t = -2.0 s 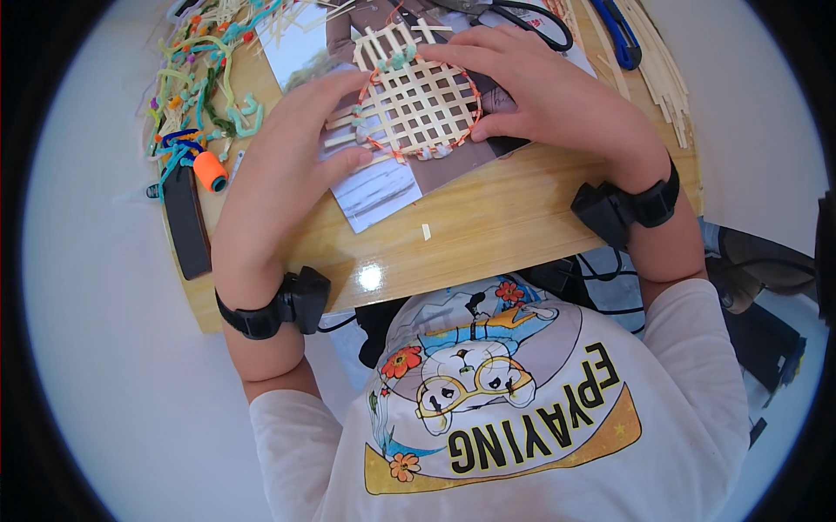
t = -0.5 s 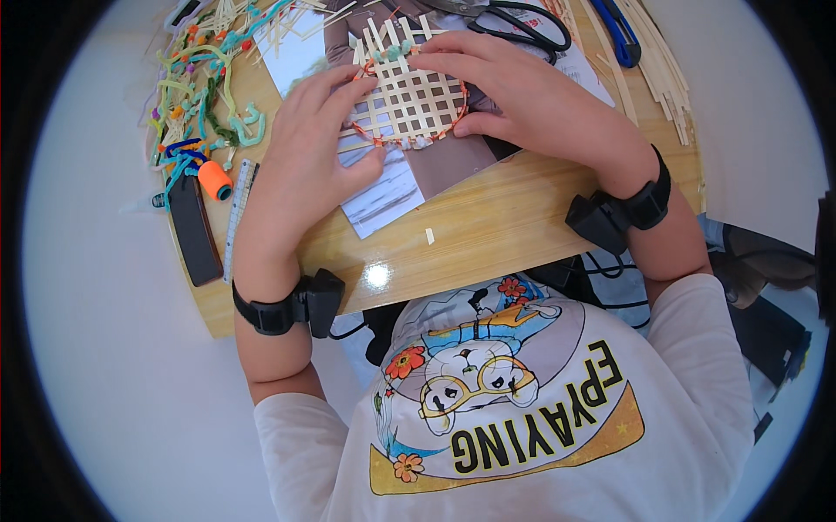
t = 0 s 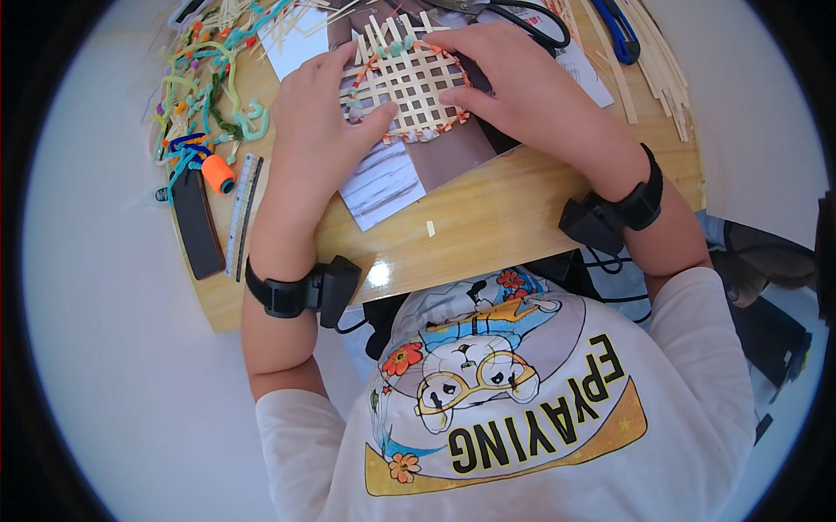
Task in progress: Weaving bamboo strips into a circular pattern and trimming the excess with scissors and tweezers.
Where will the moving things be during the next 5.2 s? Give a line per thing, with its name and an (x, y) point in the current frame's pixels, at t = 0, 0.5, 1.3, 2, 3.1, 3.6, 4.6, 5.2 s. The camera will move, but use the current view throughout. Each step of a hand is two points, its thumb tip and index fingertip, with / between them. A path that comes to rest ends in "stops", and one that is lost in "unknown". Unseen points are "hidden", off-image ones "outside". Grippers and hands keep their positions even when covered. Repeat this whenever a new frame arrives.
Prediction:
round woven bamboo lattice with orange beaded rim: (410, 91) (416, 95) (418, 117) (416, 116) (405, 120) stops
left hand: (381, 104)/(358, 49) (389, 152)/(390, 94) (422, 148)/(415, 121) (418, 146)/(407, 132) (362, 164)/(359, 118) (347, 168)/(358, 133) (331, 154)/(331, 118) (337, 136)/(332, 102)
right hand: (460, 92)/(436, 44) (468, 125)/(435, 76) (475, 130)/(451, 106) (473, 125)/(455, 104) (470, 122)/(432, 99) (471, 121)/(434, 101) (474, 123)/(430, 99) (470, 121)/(425, 80)

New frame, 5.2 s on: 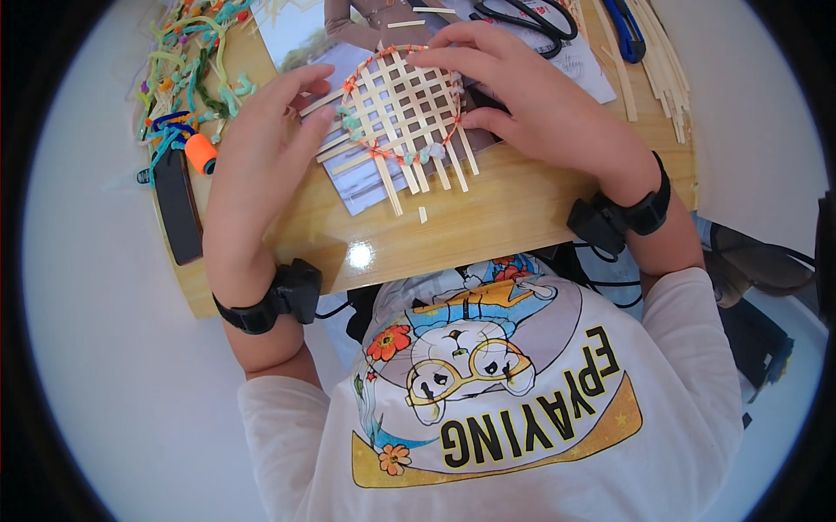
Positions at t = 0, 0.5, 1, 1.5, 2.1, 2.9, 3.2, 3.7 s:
round woven bamboo lattice with orange beaded rim: (401, 103) (406, 107) (410, 103) (397, 77) (415, 102) outside outside outside
black-handled scissors: (512, 13) (512, 13) (512, 13) (512, 13) (512, 13) outside outside (484, 32)
left hand: (331, 117)/(327, 81) (349, 95)/(350, 71) (360, 84)/(358, 62) (346, 66)/(342, 35) (366, 80)/(368, 63) (303, 19)/outside outside outside
right hand: (470, 108)/(427, 63) (465, 68)/(447, 28) (462, 51)/(435, 26) (450, 70)/(427, 36) (445, 50)/(407, 6) (518, 4)/outside (458, 21)/outside (426, 55)/(431, 9)

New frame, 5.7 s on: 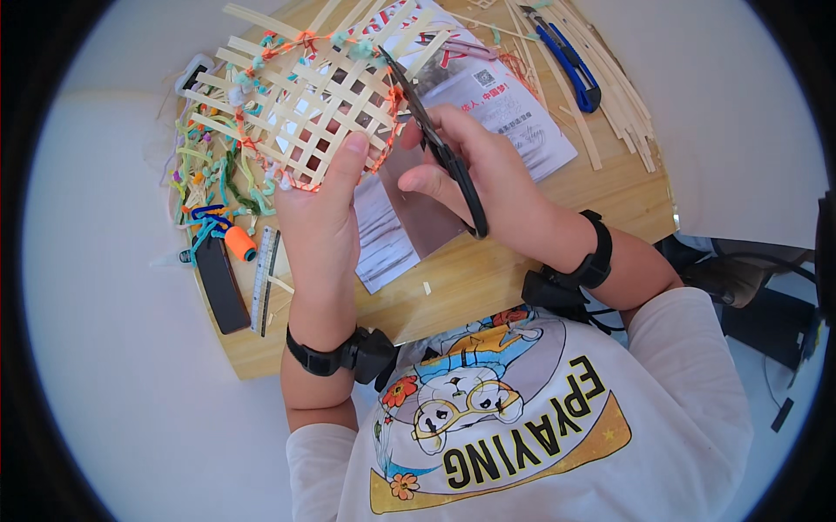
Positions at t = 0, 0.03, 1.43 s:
round woven bamboo lattice with orange beaded rim: (317, 112) (317, 112) (335, 112)
left hand: (354, 136)/(325, 104) (355, 137)/(323, 103) (344, 139)/(352, 112)
right hand: (397, 187)/(415, 140) (397, 189)/(415, 141) (436, 181)/(412, 113)

